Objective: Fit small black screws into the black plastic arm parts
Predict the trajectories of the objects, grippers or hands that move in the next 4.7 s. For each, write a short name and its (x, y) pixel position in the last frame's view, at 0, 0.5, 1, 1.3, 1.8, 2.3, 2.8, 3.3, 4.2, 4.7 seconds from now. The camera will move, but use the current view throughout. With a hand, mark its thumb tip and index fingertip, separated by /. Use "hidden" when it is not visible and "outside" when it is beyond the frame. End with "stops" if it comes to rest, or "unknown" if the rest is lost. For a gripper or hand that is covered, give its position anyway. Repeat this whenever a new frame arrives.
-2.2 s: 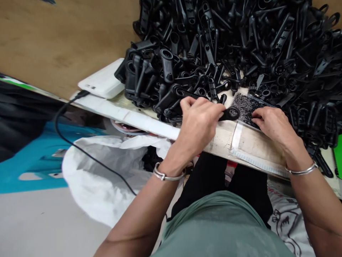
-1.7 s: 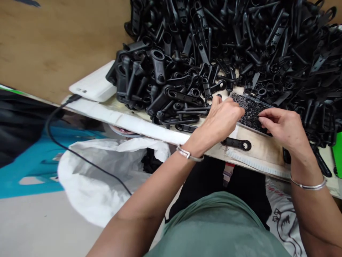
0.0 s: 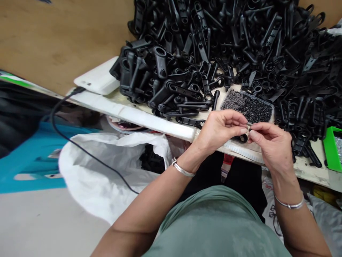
small black screw: (249, 127) (248, 130) (245, 133) (245, 132) (246, 134) (251, 139) (246, 137) (247, 138) (249, 141) (248, 141)
left hand: (251, 133)/(246, 124) (248, 134)/(245, 128) (247, 138)/(244, 132) (246, 138)/(245, 132) (234, 133)/(240, 132) (231, 141)/(231, 140) (231, 141)/(230, 145) (230, 141)/(230, 146) (228, 141)/(229, 147) (227, 141)/(229, 147)
right hand: (248, 132)/(250, 129) (247, 134)/(249, 131) (247, 135)/(242, 137) (248, 134)/(244, 134) (247, 136)/(244, 136) (255, 141)/(251, 141) (249, 139)/(247, 140) (244, 139)/(241, 138) (252, 143)/(249, 144) (247, 141)/(244, 141)

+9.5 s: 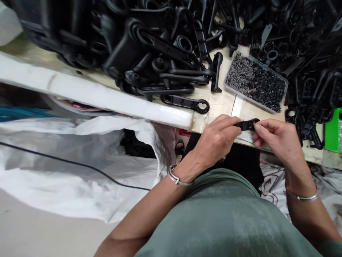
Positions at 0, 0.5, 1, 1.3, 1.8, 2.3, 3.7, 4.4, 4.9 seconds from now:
black plastic arm with ring end: (245, 125) (254, 131) (255, 132) (257, 134) (258, 136) (267, 143) hidden hidden hidden
black plastic arm with ring end: (185, 103) (185, 103) (185, 103) (185, 103) (185, 103) (185, 103) (219, 98) (249, 120) (252, 121)
left hand: (237, 128)/(240, 134) (249, 140)/(251, 145) (249, 142)/(251, 145) (252, 145)/(254, 147) (253, 146)/(255, 148) (261, 159)/(266, 154) (226, 101)/(224, 96) (238, 124)/(240, 121) (242, 127)/(241, 124)
right hand: (253, 126)/(252, 132) (260, 132)/(265, 119) (269, 132)/(264, 121) (269, 131)/(265, 121) (270, 133)/(264, 122) (279, 140)/(271, 123) (276, 132)/(275, 117) (259, 119)/(254, 110) (260, 121)/(256, 112)

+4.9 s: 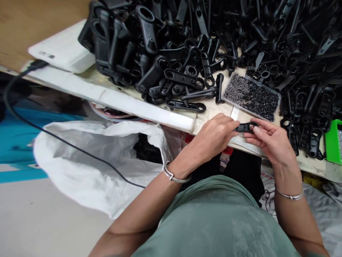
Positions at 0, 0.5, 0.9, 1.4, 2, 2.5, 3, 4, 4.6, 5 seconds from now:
black plastic arm with ring end: (244, 128) (246, 128) (244, 127) (232, 126) stops
small black screw: hidden hidden hidden hidden hidden (256, 112) (265, 115) (262, 116) (260, 118) (261, 112)
left hand: (237, 133)/(236, 131) (240, 134)/(239, 129) (237, 133)/(236, 133) (232, 111)/(231, 115) (237, 92)/(240, 101) (244, 107)/(248, 105) (243, 89)/(245, 95) unknown
right hand: (251, 128)/(250, 120) (251, 126)/(253, 122) (252, 125)/(251, 124) (262, 108)/(259, 105) (260, 102)/(254, 100) (257, 113)/(257, 109) (266, 114)/(267, 110) (263, 116)/(264, 112) (260, 119)/(262, 114) (263, 115)/(263, 109)

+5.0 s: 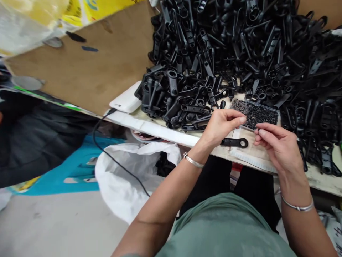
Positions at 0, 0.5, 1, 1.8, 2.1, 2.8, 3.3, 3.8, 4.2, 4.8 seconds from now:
small black screw: (256, 129) (254, 137) (253, 139) (252, 140) (250, 139) (251, 145) (242, 143) (242, 144) hidden hidden
left hand: (249, 119)/(247, 119) (254, 141)/(249, 135) (255, 144)/(251, 139) (256, 145)/(250, 139) (253, 145)/(250, 140) (231, 148)/(236, 144) (232, 148)/(237, 145) (233, 148)/(237, 144) (233, 148)/(237, 145) (229, 147)/(237, 147)
right hand: (257, 131)/(258, 126) (255, 140)/(258, 136) (253, 141)/(255, 137) (252, 141)/(251, 139) (252, 140)/(250, 141) (253, 146)/(252, 147) (244, 146)/(243, 147) (242, 147)/(240, 148) (244, 145)/(243, 148) (246, 147)/(242, 150)

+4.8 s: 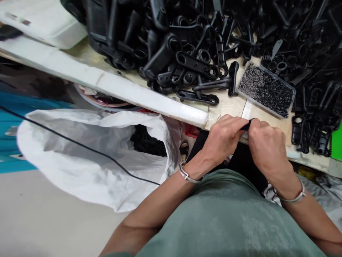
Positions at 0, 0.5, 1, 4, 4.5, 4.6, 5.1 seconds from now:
black plastic arm with ring end: (246, 126) (247, 126) (254, 123) hidden hidden hidden hidden
black plastic arm with ring end: (198, 97) (198, 97) (198, 97) (215, 103) (243, 124) stops
left hand: (240, 127)/(249, 127) (243, 129)/(249, 124) (249, 134)/(256, 132) (249, 118)/(247, 122) (245, 90)/(242, 100) (246, 82)/(245, 94) (242, 84)/(245, 94)
right hand: (259, 128)/(251, 131) (258, 128)/(253, 120) (252, 127)/(251, 127) (298, 128)/(293, 123) (263, 97)/(260, 96) (259, 97)/(257, 95) (274, 95)/(270, 95)

